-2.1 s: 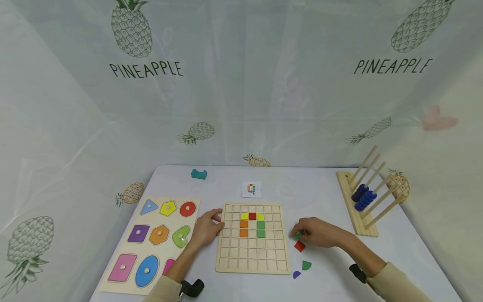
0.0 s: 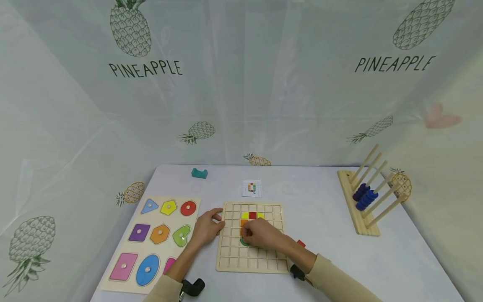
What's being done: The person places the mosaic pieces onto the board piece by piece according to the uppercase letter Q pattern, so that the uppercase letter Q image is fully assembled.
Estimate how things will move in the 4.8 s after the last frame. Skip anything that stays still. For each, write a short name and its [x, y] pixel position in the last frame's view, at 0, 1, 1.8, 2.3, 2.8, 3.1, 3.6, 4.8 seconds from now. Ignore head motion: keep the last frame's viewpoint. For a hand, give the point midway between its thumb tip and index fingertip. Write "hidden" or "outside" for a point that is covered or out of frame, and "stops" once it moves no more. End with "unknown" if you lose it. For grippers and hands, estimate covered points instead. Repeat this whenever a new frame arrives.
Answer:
right hand: [245, 244] [245, 246] [254, 240] [276, 236] [300, 244] [304, 246] [302, 248] [293, 250]

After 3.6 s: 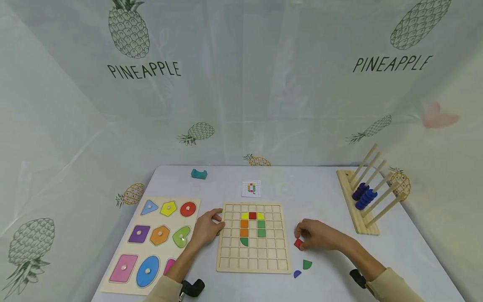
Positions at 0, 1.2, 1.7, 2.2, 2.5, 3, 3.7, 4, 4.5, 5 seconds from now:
red square mosaic piece: [299, 244] [292, 247] [287, 244] [274, 241] [265, 241] [255, 243] stops
right hand: [301, 248] [293, 250] [287, 246] [275, 243] [266, 242] [256, 244] [253, 244] [253, 245] [252, 245] [257, 243]

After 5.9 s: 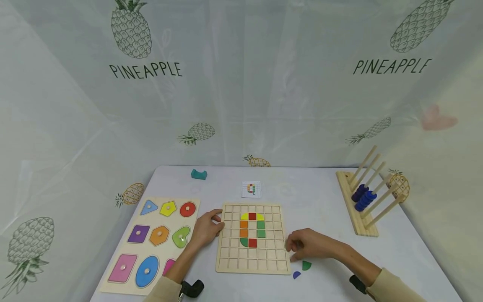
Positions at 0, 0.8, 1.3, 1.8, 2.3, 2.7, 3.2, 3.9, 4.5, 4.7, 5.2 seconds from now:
green quarter-circle mosaic piece: [306, 265] [304, 263] [303, 259] [300, 256] [295, 248] [286, 242] [273, 239] [262, 241] stops
right hand: [292, 260] [306, 266] [306, 265] [303, 261] [296, 250] [285, 244] [274, 241] [263, 245] stops

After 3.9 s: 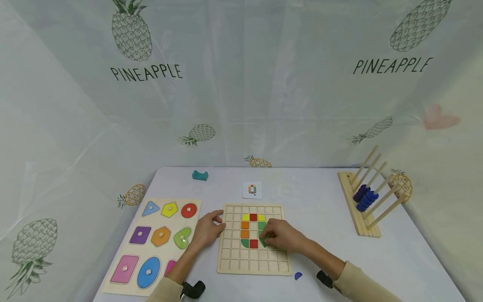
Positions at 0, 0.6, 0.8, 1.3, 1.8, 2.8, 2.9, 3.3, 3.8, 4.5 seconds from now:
blue semicircle mosaic piece: [298, 275] [298, 275] [298, 275] [298, 275] [298, 275] [298, 275] [298, 275] [298, 276] [298, 271] [287, 256]
right hand: [264, 245] [263, 246] [262, 245] [262, 246] [261, 246] [291, 265] [296, 271] [299, 282] [301, 278] [291, 263]

